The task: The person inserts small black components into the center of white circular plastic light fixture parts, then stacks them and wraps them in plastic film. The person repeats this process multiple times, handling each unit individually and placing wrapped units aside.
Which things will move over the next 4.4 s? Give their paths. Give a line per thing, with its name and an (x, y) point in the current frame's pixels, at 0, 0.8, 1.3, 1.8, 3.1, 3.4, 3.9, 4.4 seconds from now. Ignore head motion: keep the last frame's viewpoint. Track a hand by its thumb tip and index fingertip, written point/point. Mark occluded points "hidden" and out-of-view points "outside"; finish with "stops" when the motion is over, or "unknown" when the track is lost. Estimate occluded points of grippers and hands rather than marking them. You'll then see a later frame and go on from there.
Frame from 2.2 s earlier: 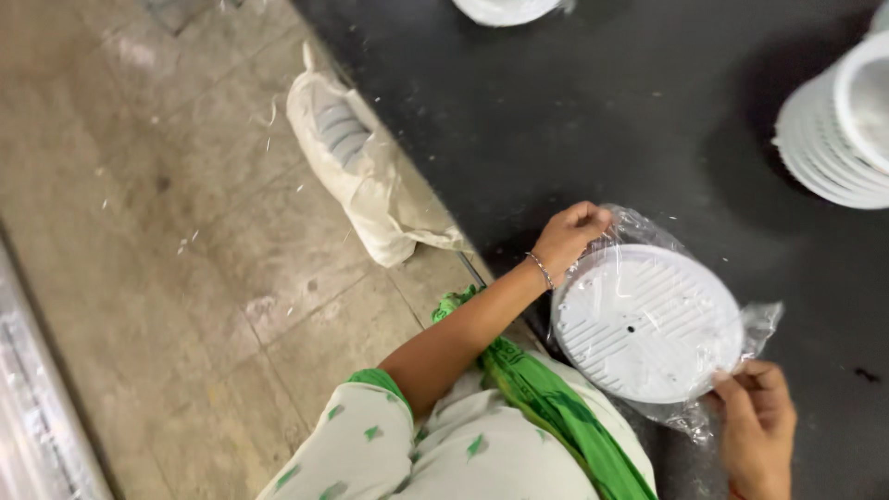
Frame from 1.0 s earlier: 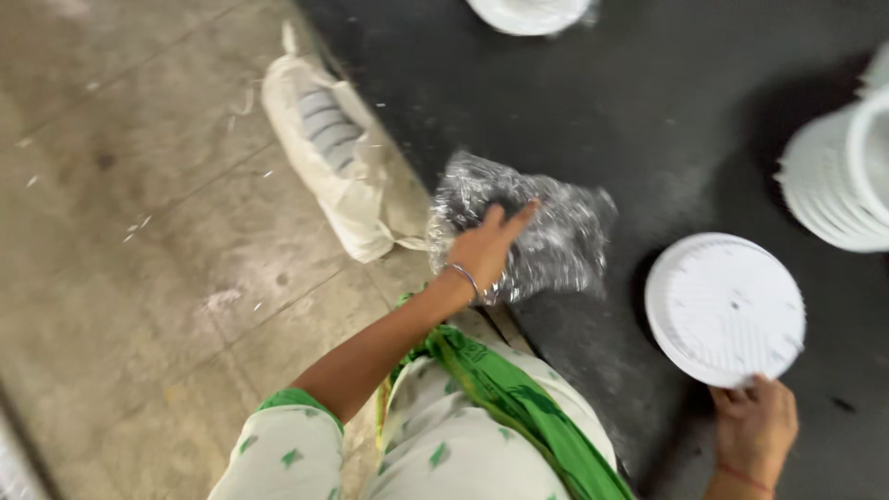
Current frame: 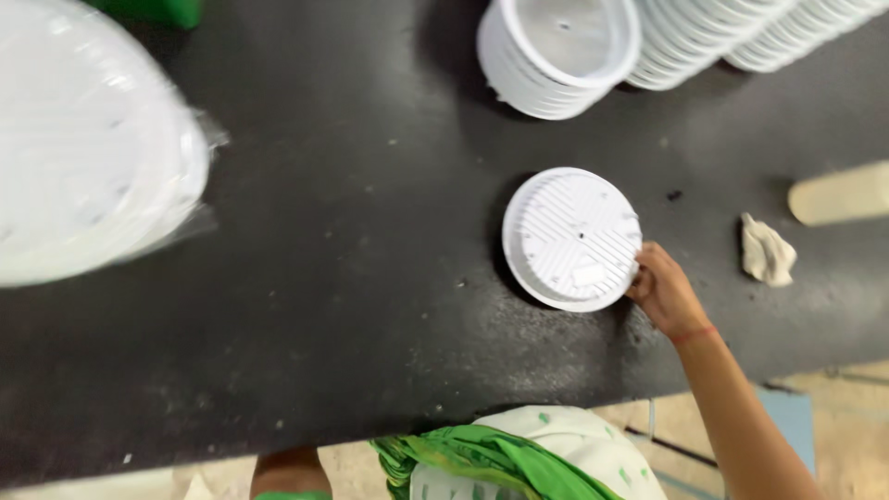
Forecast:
small black grommet: hidden hidden (681, 206) (683, 201) (595, 233) (589, 231) (577, 228) (590, 236)
left hand: (310, 338)/(306, 336) (336, 409)/(328, 407) (436, 386)/(424, 370) (511, 260)/(501, 247) (510, 250)/(500, 237) (510, 250)/(499, 237) (504, 251)/(495, 238) (559, 255)/(523, 224)
right hand: (643, 252)/(634, 252) (683, 198)/(682, 187) (691, 212)/(696, 201) (690, 206)/(691, 199) (619, 216)/(613, 197) (597, 234)/(583, 148) (584, 237)/(563, 163) (658, 222)/(659, 194)

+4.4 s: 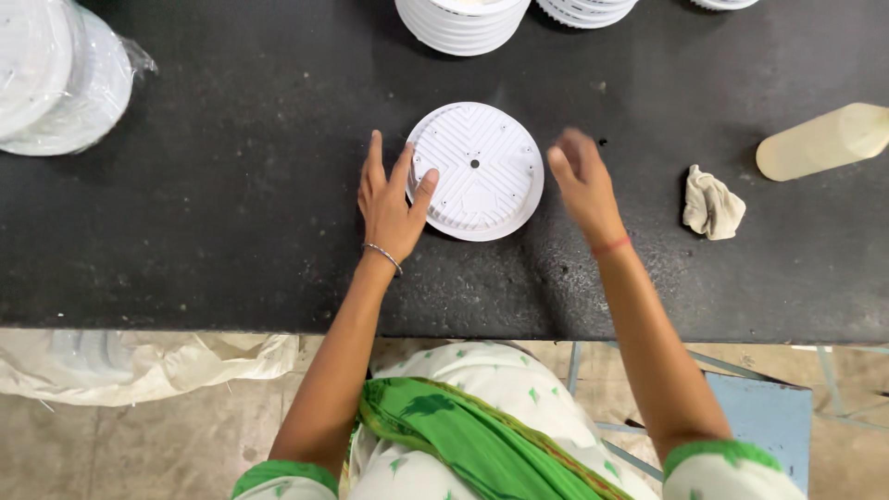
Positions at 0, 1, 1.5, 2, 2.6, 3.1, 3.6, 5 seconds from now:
white round light housing: (474, 171) (473, 201) (462, 203) (460, 201) (455, 191) (454, 12) outside outside
white round light housing: hidden hidden (525, 144) (525, 144) (525, 144) (525, 144) (525, 144) (474, 213)
small black grommet: (475, 164) (467, 201) (456, 202) (457, 204) (450, 192) (452, 21) outside outside
left hand: (432, 175)/(410, 150) (343, 166)/(417, 168) (343, 171)/(409, 163) (337, 172)/(413, 169) (351, 161)/(411, 154) (306, 134)/(365, 108) (274, 183)/(331, 155) (356, 190)/(423, 176)
right hand: (548, 153)/(560, 128) (553, 262)/(523, 254) (515, 268)/(553, 183) (510, 272)/(551, 186) (512, 256)/(509, 209) (515, 96)/(501, 90) outside (560, 192)/(508, 189)

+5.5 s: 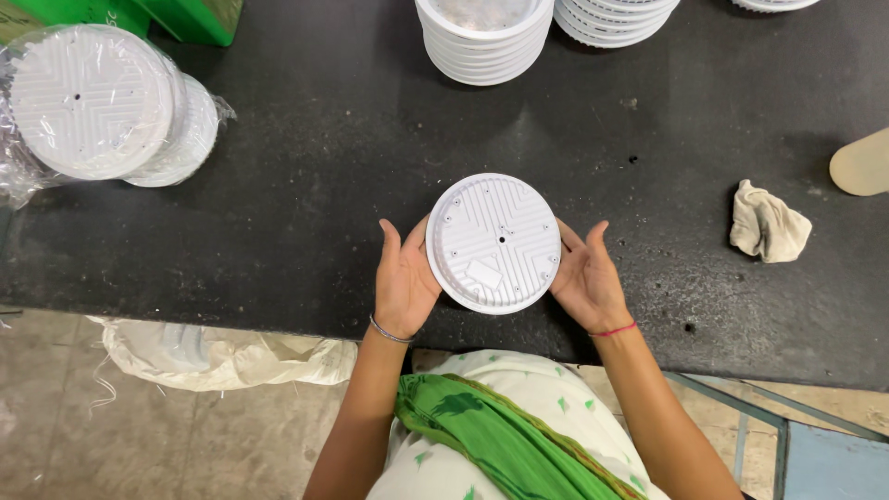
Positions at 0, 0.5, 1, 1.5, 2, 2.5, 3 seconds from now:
small black grommet: (632, 158) (632, 158) (632, 158) (630, 168) (581, 170) (507, 227) (505, 225)
left hand: (380, 221)/(446, 208) (389, 205)/(454, 196) (429, 221)/(451, 211) (424, 217)/(451, 210) (430, 214)/(453, 209) stops
right hand: (606, 222)/(540, 219) (614, 214)/(546, 214) (630, 177)/(636, 161) (634, 174)/(637, 163) (583, 183)/(585, 172) (517, 236)/(511, 220) (515, 235)/(511, 219)

